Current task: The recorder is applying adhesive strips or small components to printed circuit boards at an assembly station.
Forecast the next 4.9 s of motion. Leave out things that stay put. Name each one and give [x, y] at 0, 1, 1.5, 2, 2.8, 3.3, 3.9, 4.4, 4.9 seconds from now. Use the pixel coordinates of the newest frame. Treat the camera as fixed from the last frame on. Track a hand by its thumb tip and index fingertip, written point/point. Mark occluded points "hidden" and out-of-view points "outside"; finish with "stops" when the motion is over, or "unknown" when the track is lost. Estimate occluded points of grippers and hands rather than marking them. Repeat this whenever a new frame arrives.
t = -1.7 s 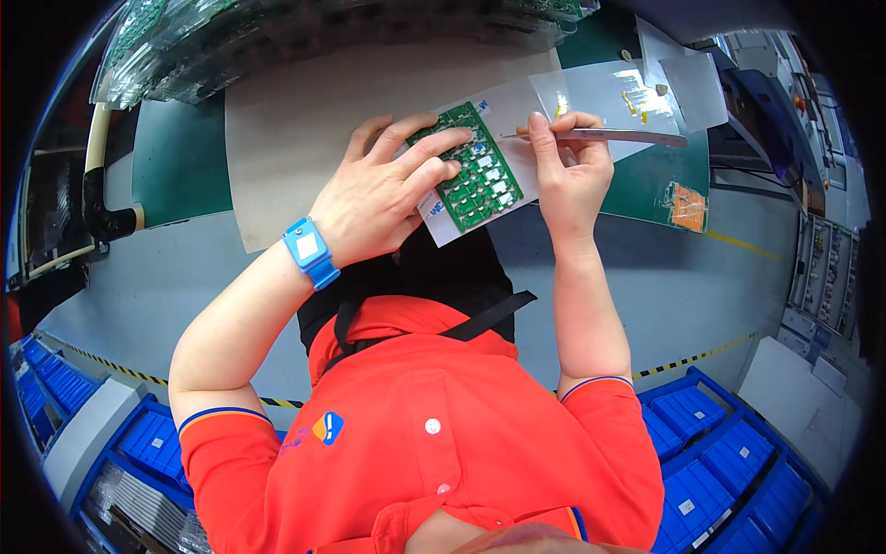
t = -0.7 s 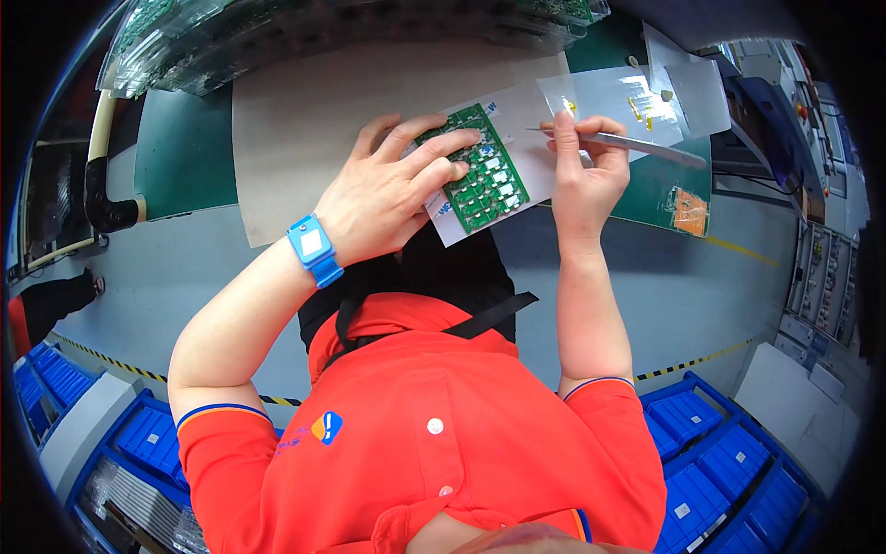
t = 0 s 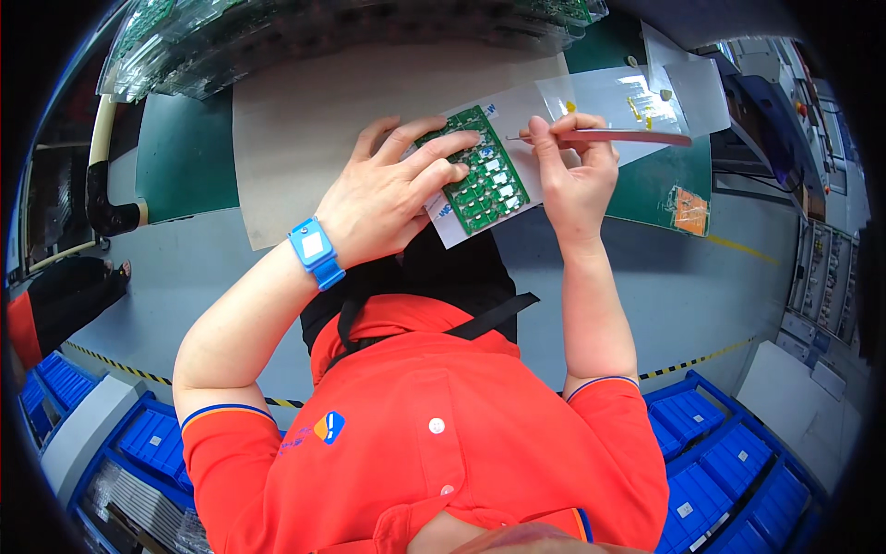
green printed circuit board: [473, 170] [476, 171] [477, 172] [476, 169] [443, 130] [444, 150] [463, 158] [435, 186] [435, 180]
metal tweezers: [599, 136] [575, 113] [573, 108] [600, 131] [606, 130] [607, 132] [603, 105] [595, 144] [588, 136]
white 3M adhesive backing sheet: [516, 145] [516, 145] [516, 145] [516, 145] [516, 145] [516, 145] [521, 147] [502, 170] [498, 170]
left hand: [421, 204]/[455, 174] [424, 203]/[458, 173] [424, 198]/[456, 170] [429, 205]/[455, 155] [436, 154]/[437, 87] [414, 161]/[402, 108] [462, 188]/[484, 142] [437, 272]/[465, 168] [440, 257]/[462, 159]
right hand: [535, 120]/[551, 130] [502, 100]/[523, 104] [496, 100]/[518, 102] [547, 111]/[560, 118] [556, 106]/[566, 114] [559, 112]/[570, 118] [545, 86]/[557, 97] [537, 125]/[554, 131] [535, 125]/[554, 131]

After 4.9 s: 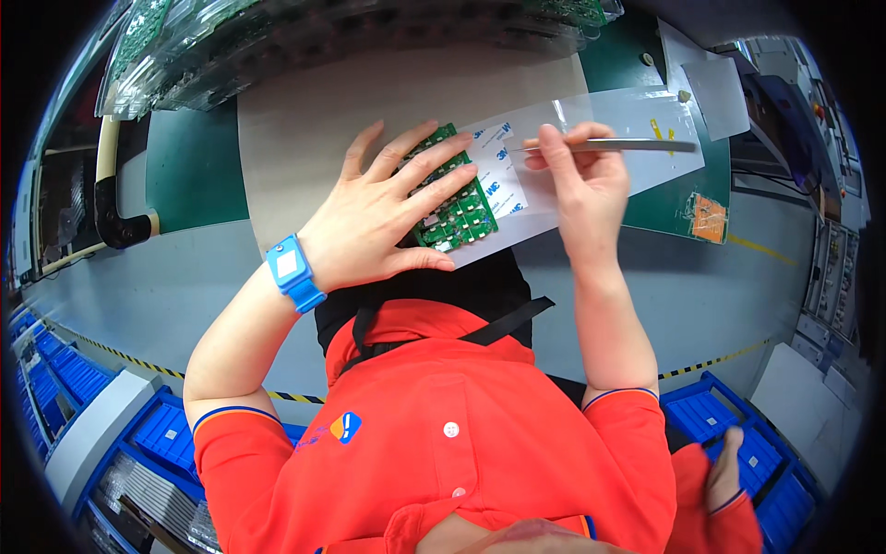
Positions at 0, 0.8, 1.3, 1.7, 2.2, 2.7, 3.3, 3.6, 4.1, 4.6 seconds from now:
green printed circuit board: [446, 190] [439, 192] [464, 183] [468, 187] [469, 186] [469, 186] [464, 167] [458, 146] [447, 151] [446, 149]
metal tweezers: [604, 144] [600, 145] [623, 127] [611, 126] [613, 129] [613, 127] [624, 137] [609, 158] [599, 175] [599, 177]
white 3M adhesive backing sheet: [511, 179] [512, 180] [522, 171] [519, 171] [521, 170] [522, 169] [520, 160] [515, 142] stops
left hand: [452, 267]/[473, 168] [415, 221]/[461, 167] [458, 264]/[492, 157] [476, 232]/[490, 156] [483, 230]/[487, 156] [484, 229]/[486, 156] [480, 210]/[483, 138] [469, 212]/[488, 155] [462, 219]/[481, 181] [464, 214]/[491, 186]
right hand: [548, 133]/[569, 138] [538, 135]/[557, 138] [559, 109]/[579, 116] [547, 109]/[563, 117] [544, 112]/[561, 121] [543, 111]/[561, 117] [555, 115]/[579, 120] [556, 143]/[578, 151] [531, 167]/[556, 170] [527, 169]/[552, 173]

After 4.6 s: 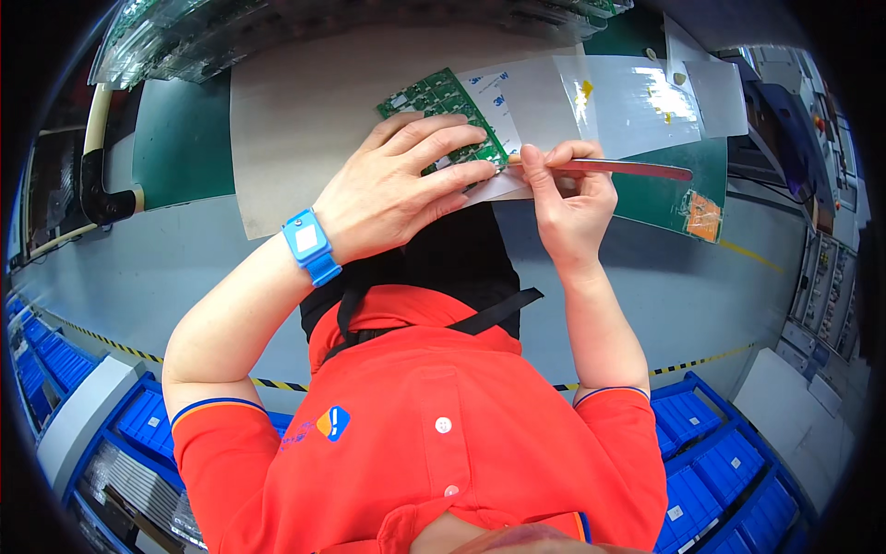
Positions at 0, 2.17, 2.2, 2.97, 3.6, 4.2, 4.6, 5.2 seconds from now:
metal tweezers: [598, 165] [586, 139] [586, 139] [622, 152] [617, 162] [615, 166] [613, 162] [624, 169]
left hand: [458, 195]/[488, 168] [446, 178]/[459, 150] [447, 179]/[458, 150] [445, 179]/[480, 159] [449, 176]/[498, 162] [452, 182]/[484, 166] [453, 180]/[486, 164] [455, 187]/[476, 157]
right hand: [525, 153]/[550, 159] [515, 130]/[538, 133] [514, 131]/[537, 134] [560, 132]/[582, 141] [546, 141]/[563, 153] [547, 149]/[568, 157] [545, 145]/[567, 152] [562, 146]/[586, 154]

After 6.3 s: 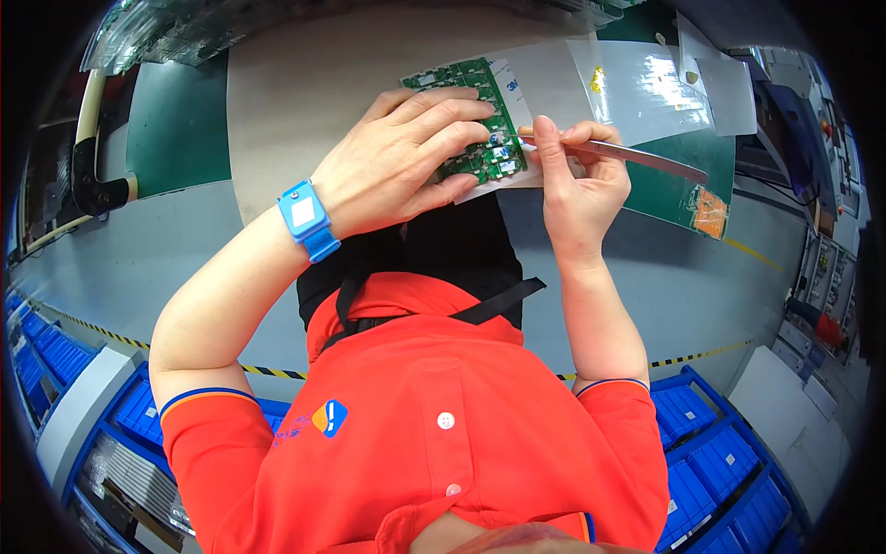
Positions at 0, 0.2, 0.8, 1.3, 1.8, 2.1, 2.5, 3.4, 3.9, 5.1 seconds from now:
metal tweezers: [611, 150] [612, 151] [633, 144] [635, 149] [631, 143] [643, 147] [626, 142] [643, 149] [609, 130] [642, 133]
left hand: [464, 179]/[480, 135] [459, 177]/[496, 139] [460, 173]/[495, 139] [452, 168]/[488, 142] [454, 168]/[490, 141] [459, 167]/[486, 142] [456, 167]/[488, 142] [455, 166]/[490, 138] [461, 167]/[475, 132] [450, 159]/[495, 122]
right hand: [536, 126]/[561, 137] [530, 125]/[552, 136] [564, 116]/[581, 130] [562, 123]/[587, 134] [559, 118]/[581, 129] [575, 117]/[595, 129] [555, 118]/[575, 129] [573, 115]/[599, 128] [534, 104]/[560, 115] [587, 101]/[601, 115]

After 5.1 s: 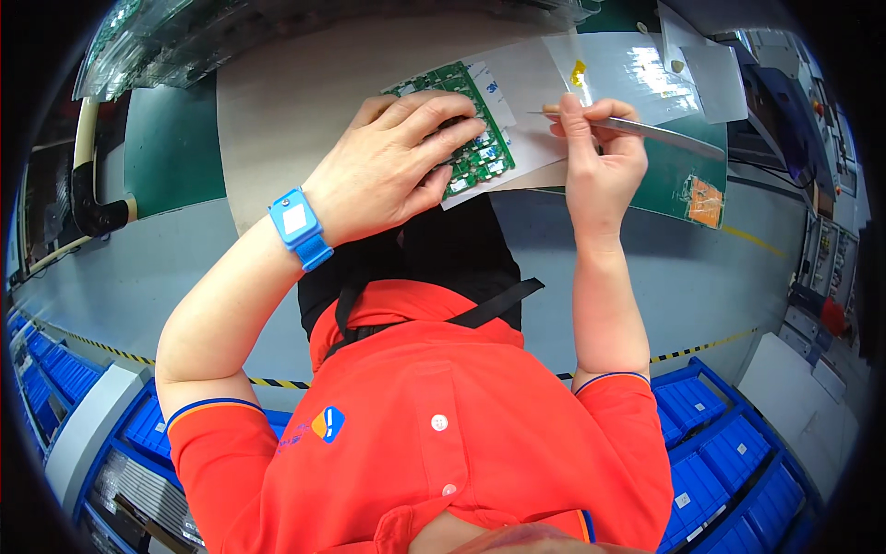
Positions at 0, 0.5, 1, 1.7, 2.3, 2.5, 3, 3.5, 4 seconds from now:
metal tweezers: [627, 126] [615, 134] [616, 137] [612, 136] [612, 137] [620, 143] [624, 140] [599, 105] [585, 100]
left hand: [438, 165]/[480, 126] [437, 166]/[481, 126] [436, 166]/[481, 126] [431, 163]/[476, 135] [432, 164]/[477, 136] [432, 163]/[477, 135] [431, 162]/[477, 136] [433, 164]/[458, 122] [439, 166]/[456, 127]
right hand: [569, 98]/[585, 111] [534, 110]/[554, 124] [534, 112]/[556, 126] [532, 114]/[551, 127] [540, 121]/[563, 130] [544, 117]/[567, 127] [544, 118]/[567, 127] [524, 92]/[549, 102] [509, 89]/[535, 97]

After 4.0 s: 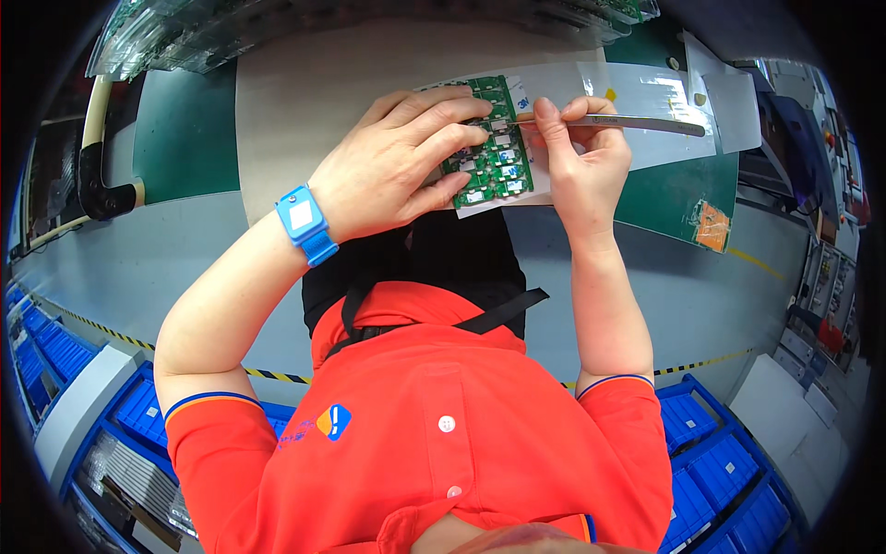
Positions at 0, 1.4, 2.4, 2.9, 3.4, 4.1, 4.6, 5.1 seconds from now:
metal tweezers: [609, 122] [629, 140] [634, 144] [620, 118] [612, 119] [632, 135] [630, 126] [638, 131]
left hand: [459, 175]/[480, 137] [455, 165]/[500, 124] [476, 156]/[490, 131] [466, 167]/[479, 123] [467, 168]/[486, 121] [455, 161]/[500, 118] [455, 164]/[495, 117] [461, 159]/[493, 118]
right hand: [535, 104]/[559, 114] [563, 117]/[584, 131] [564, 121]/[584, 135] [548, 96]/[571, 107] [542, 96]/[565, 109] [574, 109]/[591, 121] [569, 105]/[583, 116] [583, 105]/[603, 114]

